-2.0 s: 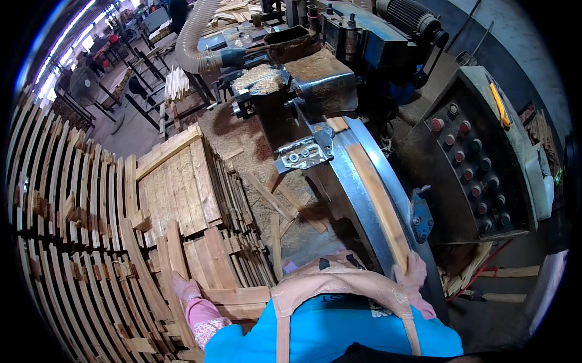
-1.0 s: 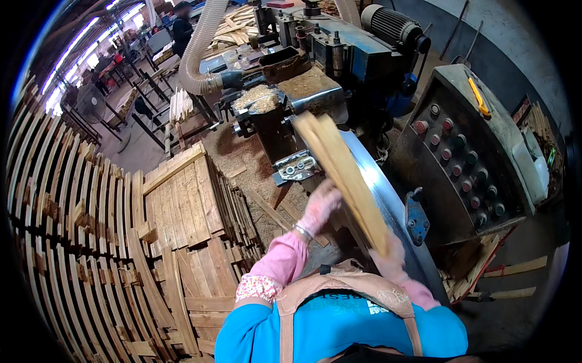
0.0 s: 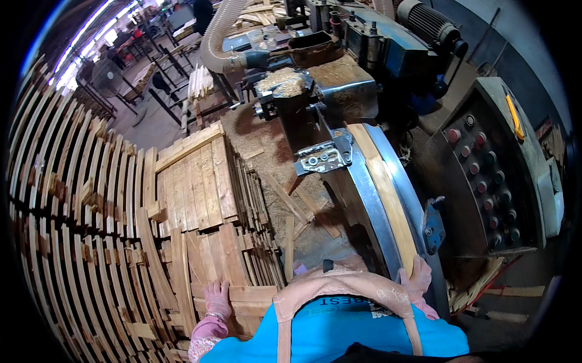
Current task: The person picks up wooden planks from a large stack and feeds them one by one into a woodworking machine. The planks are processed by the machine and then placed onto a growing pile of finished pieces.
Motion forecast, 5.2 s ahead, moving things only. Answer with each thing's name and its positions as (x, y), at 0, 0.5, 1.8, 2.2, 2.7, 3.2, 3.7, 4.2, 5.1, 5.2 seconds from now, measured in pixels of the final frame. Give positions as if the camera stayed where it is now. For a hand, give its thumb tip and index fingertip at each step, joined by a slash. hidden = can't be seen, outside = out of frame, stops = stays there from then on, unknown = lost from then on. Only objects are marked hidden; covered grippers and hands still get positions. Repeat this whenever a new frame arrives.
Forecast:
pair of curved wooden planks: (387, 192) (375, 162) hidden hidden hidden hidden hidden hidden hidden hidden
curved wooden plank: (182, 281) (182, 281) (285, 187) (380, 174) (369, 153) hidden hidden hidden hidden hidden
pair of curved wooden planks: (242, 307) (237, 308) (239, 296) (209, 267) (262, 160) (398, 186) (378, 140) (385, 179) hidden hidden
pair of curved wooden planks: (155, 260) (155, 260) (155, 260) (155, 260) (155, 260) (155, 260) (155, 260) (171, 252) (384, 203) (400, 217)
left hand: (226, 301)/(226, 283) (243, 312)/(234, 289) (203, 217)/(176, 215) (213, 260)/(193, 257) (281, 167)/(281, 160) (302, 226)/(297, 223) (193, 237)/(169, 243) (191, 260)/(180, 259) (335, 228)/(324, 209) (320, 237)/(309, 222)
right hand: (402, 270)/(417, 254) (385, 206)/(392, 193) (336, 225)/(332, 211) (387, 202)/(390, 194) (323, 236)/(330, 201) (397, 249)/(416, 235) (387, 201)/(401, 184) (398, 234)/(410, 219) (392, 267)/(404, 249) (399, 273)/(414, 256)

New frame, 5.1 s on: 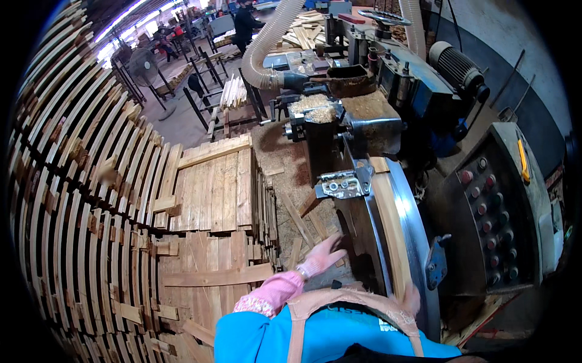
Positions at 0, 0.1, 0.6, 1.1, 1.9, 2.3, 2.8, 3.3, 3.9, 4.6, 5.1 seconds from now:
pair of curved wooden planks: (394, 234) (406, 249) (386, 164) (398, 219) hidden hidden hidden hidden hidden hidden hidden
flat wooden plank: (218, 278) (218, 278) (218, 278) (226, 281) (333, 251) (387, 203) (373, 210) hidden hidden hidden hidden
flat wooden plank: (200, 333) (200, 333) (200, 333) (200, 333) (200, 333) (227, 343) (225, 284) (397, 229) (381, 178) hidden hidden
narrow wooden plank: (195, 352) (195, 352) (195, 352) (195, 352) (195, 352) (195, 352) (195, 352) (209, 362) (191, 328) (393, 224) (381, 176)
left hand: (344, 252)/(337, 233) (328, 259)/(320, 244) (248, 229)/(228, 227) (215, 268)/(201, 272) (258, 272)/(233, 268) (226, 328)/(213, 326) (221, 269)/(204, 259) (213, 353)/(205, 356) (200, 318)/(197, 320) (213, 271)/(202, 278) (292, 304)/(275, 294)
right hand: (391, 297)/(406, 281) (398, 304)/(414, 290) (389, 222)/(404, 208) (400, 274)/(411, 261) (365, 253)/(360, 239) (397, 226)/(399, 219) (278, 279)/(273, 271) (409, 262)/(413, 250) (361, 231)/(362, 221) (404, 271)/(407, 259) (388, 183)/(393, 180)

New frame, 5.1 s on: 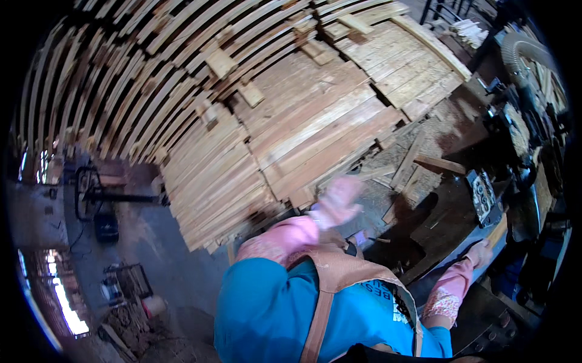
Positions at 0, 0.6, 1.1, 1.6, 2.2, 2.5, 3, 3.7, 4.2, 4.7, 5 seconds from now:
curved wooden plank: hidden (225, 216) (422, 183) (506, 232) (450, 273) (484, 247) hidden hidden hidden hidden hidden
pair of pale wooden planks: hidden hidden hidden hidden hidden (230, 182) (391, 121) (505, 231) (486, 246) (483, 254) hidden
pair of curved wooden planks: hidden hidden hidden hidden hidden hidden hidden hidden (69, 87) (68, 97) (100, 94)
left hand: (357, 208)/(360, 186) (222, 225)/(221, 205) (382, 208)/(392, 192) (355, 197)/(355, 184) (230, 208)/(222, 189) (228, 198)/(223, 179) (404, 121)/(405, 119) (306, 130)/(297, 115) (71, 104)/(56, 106) (61, 128)/(52, 121) (89, 116)/(82, 105)
right hand: (486, 240)/(488, 243) (405, 231)/(412, 224) (364, 250)/(396, 250) (458, 259)/(471, 268) (405, 297)/(418, 303) (455, 270)/(464, 273) (377, 226)/(409, 207) (465, 259)/(473, 265) (463, 237)/(473, 239) (464, 227)/(473, 226) (483, 214)/(489, 208)

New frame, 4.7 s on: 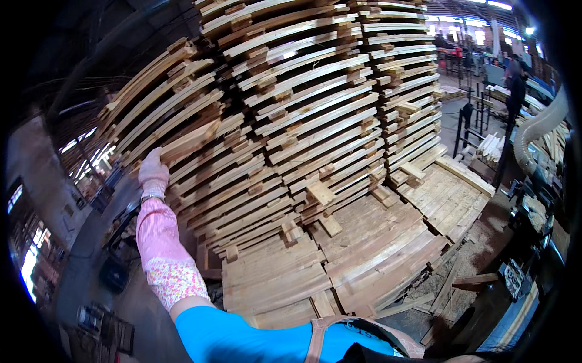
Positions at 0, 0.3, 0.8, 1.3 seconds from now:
pair of curved wooden planks: (185, 145) (281, 172) (496, 278) hidden
left hand: (162, 164)/(157, 151) (258, 181)/(260, 169) (475, 322)/(487, 321) (412, 259)/(417, 240)
right hand: (500, 311)/(508, 308) (515, 292)/(519, 286) (446, 355)/(475, 339) unknown

